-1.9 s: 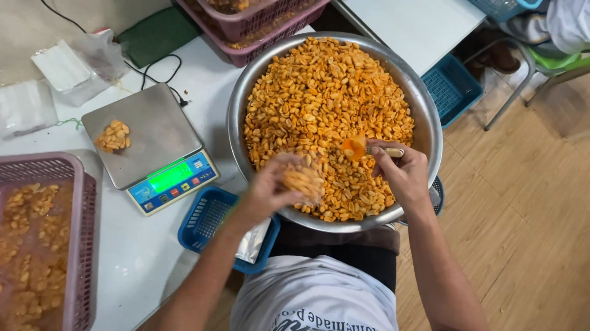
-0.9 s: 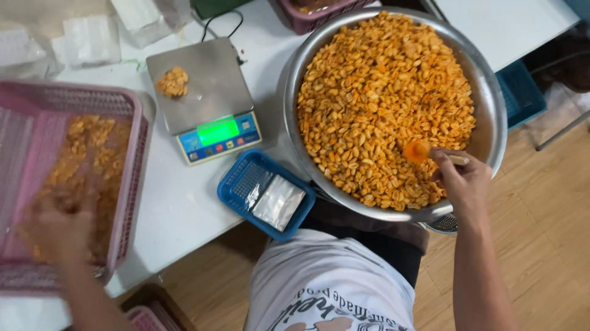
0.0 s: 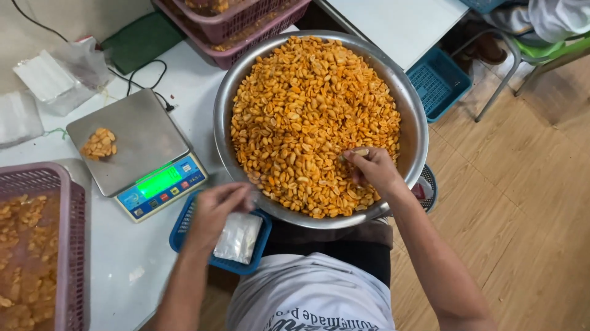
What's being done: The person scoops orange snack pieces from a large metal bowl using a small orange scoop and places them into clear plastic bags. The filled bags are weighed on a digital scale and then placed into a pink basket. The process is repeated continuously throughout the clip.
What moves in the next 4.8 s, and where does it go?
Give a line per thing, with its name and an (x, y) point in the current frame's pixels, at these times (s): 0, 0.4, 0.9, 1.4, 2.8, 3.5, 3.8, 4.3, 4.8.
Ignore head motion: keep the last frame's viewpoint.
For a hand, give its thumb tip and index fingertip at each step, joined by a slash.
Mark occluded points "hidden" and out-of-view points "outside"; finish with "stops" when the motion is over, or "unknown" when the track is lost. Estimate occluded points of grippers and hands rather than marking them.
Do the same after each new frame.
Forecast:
small orange scoop: (348, 156) (342, 143) (354, 136) (341, 156) (342, 152) (344, 155) (340, 159) (352, 148) (353, 151)
clear plastic snack bag: (100, 144) (100, 144) (100, 144) (100, 144) (277, 198) (155, 194) (22, 237) hidden hidden
clear plastic snack bag: (247, 196) (298, 168) (312, 169) (156, 122) (155, 128) stops
left hand: (244, 190)/(248, 186) (310, 172)/(305, 173) (314, 173)/(315, 161) (157, 132)/(155, 127) (282, 213)/(277, 178) (160, 193)/(163, 194) (39, 211)/(32, 217) (224, 226)/(218, 227) (270, 190)/(272, 189)
right hand: (347, 155)/(344, 159) (349, 141)/(344, 141) (352, 143)/(351, 137) (338, 157)/(341, 152) (345, 152)/(342, 151) (344, 153)/(345, 151) (339, 162)/(345, 154) (349, 147)/(353, 144) (357, 147)/(353, 149)

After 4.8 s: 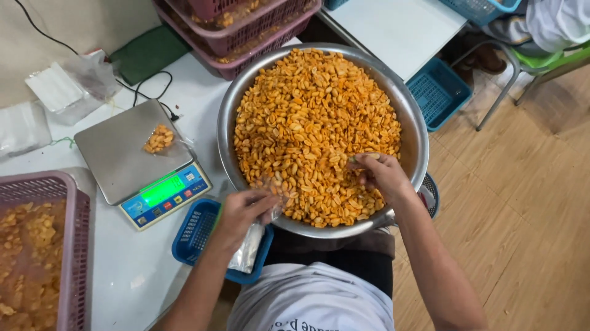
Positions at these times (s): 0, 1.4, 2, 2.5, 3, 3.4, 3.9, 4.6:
small orange scoop: (355, 161) (347, 159) (346, 155) (352, 157) (342, 156) (354, 154) (367, 137) (357, 156)
clear plastic snack bag: (161, 140) (161, 140) (246, 172) (315, 189) (313, 171) (205, 172) hidden hidden
clear plastic snack bag: (270, 198) (133, 152) (115, 150) stops
left hand: (273, 199)/(274, 198) (137, 145)/(131, 142) (233, 184)/(226, 148) (313, 204)/(313, 163) (307, 192)/(305, 153) (187, 180)/(192, 175) (158, 208)/(139, 201) (233, 205)/(237, 197)
right hand: (359, 157)/(355, 158) (347, 164)/(345, 158) (352, 155)/(347, 150) (359, 157)/(350, 154) (342, 163)/(342, 155) (354, 157)/(354, 150) (365, 135)/(368, 137) (358, 151)/(356, 159)

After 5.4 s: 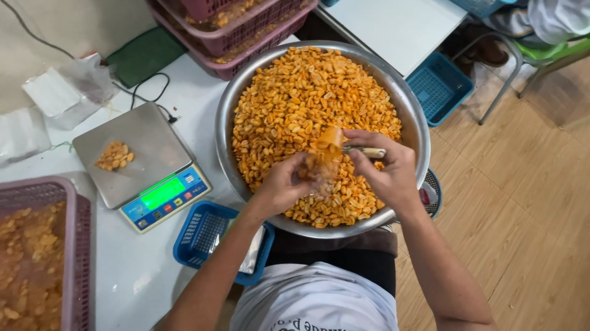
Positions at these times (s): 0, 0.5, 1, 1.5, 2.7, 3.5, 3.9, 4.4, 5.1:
small orange scoop: (346, 147) (356, 139) (347, 157) (339, 152) (363, 156) (353, 159) (358, 150) (339, 145) (356, 147)
clear plastic snack bag: (115, 156) (115, 156) (115, 152) (256, 184) (25, 324) hidden hidden hidden hidden
clear plastic snack bag: (319, 172) (274, 167) (163, 137) stops
clear plastic snack bag: hidden hidden hidden hidden hidden (212, 233) (287, 174) (312, 171) (134, 137)
left hand: (318, 180)/(322, 160) (274, 157)/(276, 155) (124, 157)/(123, 154) (257, 201)/(240, 166) outside (210, 228)/(214, 219) (293, 182)/(289, 183) (318, 182)/(320, 169) (129, 138)/(129, 135)
right hand: (346, 152)/(343, 145) (367, 138)/(361, 137) (344, 163)/(346, 157) (340, 155)/(336, 152) (367, 151)/(364, 151) (343, 161)/(345, 168) (354, 144)/(353, 150) (340, 150)/(340, 145) (353, 150)/(355, 145)

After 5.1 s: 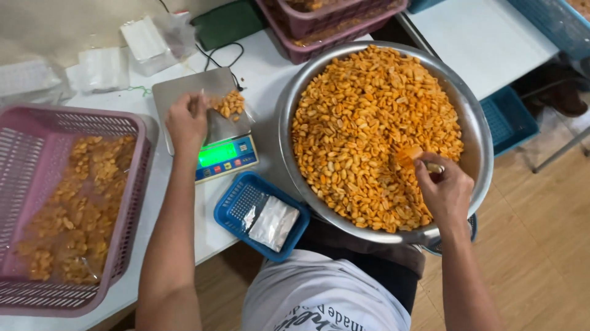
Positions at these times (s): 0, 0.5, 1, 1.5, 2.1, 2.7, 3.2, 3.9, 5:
small orange scoop: (419, 162) (414, 169) (425, 159) (408, 169) (416, 155) (430, 152) (428, 152) (396, 168) (401, 172)
clear plastic snack bag: (231, 105) (183, 160) hidden hidden hidden hidden hidden hidden hidden
clear plastic snack bag: (207, 101) (193, 108) (193, 108) (193, 108) (193, 108) (193, 108) (193, 108) (158, 128) hidden
clear plastic snack bag: hidden hidden hidden hidden (367, 169) (380, 174) (317, 124) (224, 100) (224, 100)
left hand: (207, 101)/(207, 99) (163, 147)/(159, 144) (197, 209)/(183, 197) (253, 194)/(257, 191) (384, 175)/(380, 170) (384, 182)/(391, 157) (310, 116)/(315, 113) (135, 122)/(138, 117) (267, 186)/(270, 178)
right hand: (416, 164)/(419, 159) (416, 168)/(417, 164) (423, 161)/(426, 156) (400, 169)/(399, 173) (418, 156)/(412, 156) (439, 152)/(432, 148) (440, 149)/(438, 165) (395, 171)/(399, 165) (397, 168)/(393, 168)

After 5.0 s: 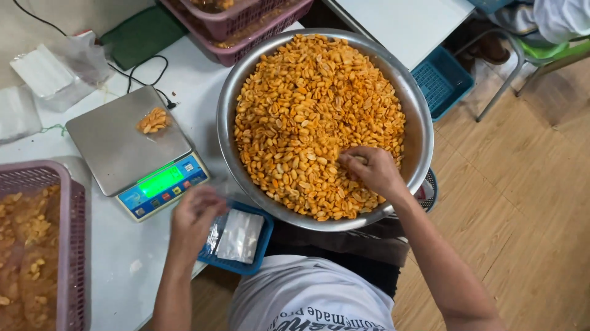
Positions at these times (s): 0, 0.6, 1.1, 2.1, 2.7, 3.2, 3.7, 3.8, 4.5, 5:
small orange scoop: (350, 161) (345, 140) (364, 130) (336, 153) (359, 135) (348, 158) (345, 140) (343, 144) (366, 131) (344, 150)
clear plastic snack bag: (155, 121) (155, 121) (155, 121) (97, 169) hidden hidden hidden hidden hidden hidden
clear plastic snack bag: (218, 202) (309, 160) (328, 152) (103, 138) (103, 138) (103, 138) (103, 138) (103, 138) (103, 138) (104, 131)
clear plastic snack bag: hidden hidden hidden hidden hidden (239, 203) (310, 164) (312, 164) (298, 153) (157, 126)
left hand: (218, 208)/(219, 198) (318, 162)/(313, 161) (327, 162)/(329, 145) (59, 174)/(46, 159) (231, 229)/(218, 225) (235, 200)/(236, 189) (317, 164)/(312, 155) (321, 163)/(318, 148) (285, 151)/(288, 149) (124, 143)/(120, 134)
right hand: (345, 158)/(342, 158) (351, 145)/(347, 141) (363, 139)/(365, 132) (336, 163)/(337, 148) (358, 140)/(360, 136) (344, 158)/(343, 161) (348, 147)/(348, 159) (341, 153)/(341, 146) (371, 133)/(366, 126) (341, 154)/(344, 145)

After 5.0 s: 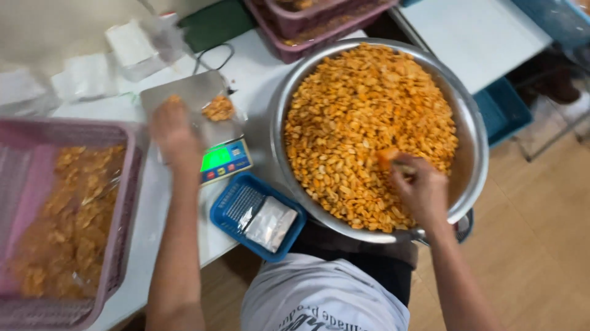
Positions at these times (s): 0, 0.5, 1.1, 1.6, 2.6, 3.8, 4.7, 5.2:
small orange scoop: (396, 164) (410, 157) (432, 152) (426, 165) (402, 172) (416, 152) (401, 163) (415, 151)
clear plastic snack bag: (172, 106) (265, 132) (386, 175) (116, 179) hidden hidden hidden hidden
clear plastic snack bag: (219, 109) (219, 109) (219, 109) (219, 109) (219, 109) (219, 109) (306, 151) (368, 172)
clear plastic snack bag: hidden hidden hidden hidden (278, 192) (318, 148) (188, 115) (188, 115)
left hand: (187, 119)/(186, 111) (250, 129)/(248, 121) (383, 193)/(389, 160) (114, 195)/(126, 182) (273, 194)/(275, 186) (318, 142)/(318, 137) (303, 157)/(292, 138) (363, 184)/(368, 154)
right hand: (393, 167)/(397, 158) (415, 159)/(412, 155) (436, 156)/(433, 150) (427, 166)/(427, 162) (408, 170)/(401, 171) (423, 154)/(419, 149) (408, 161)/(401, 159) (428, 153)/(419, 153)

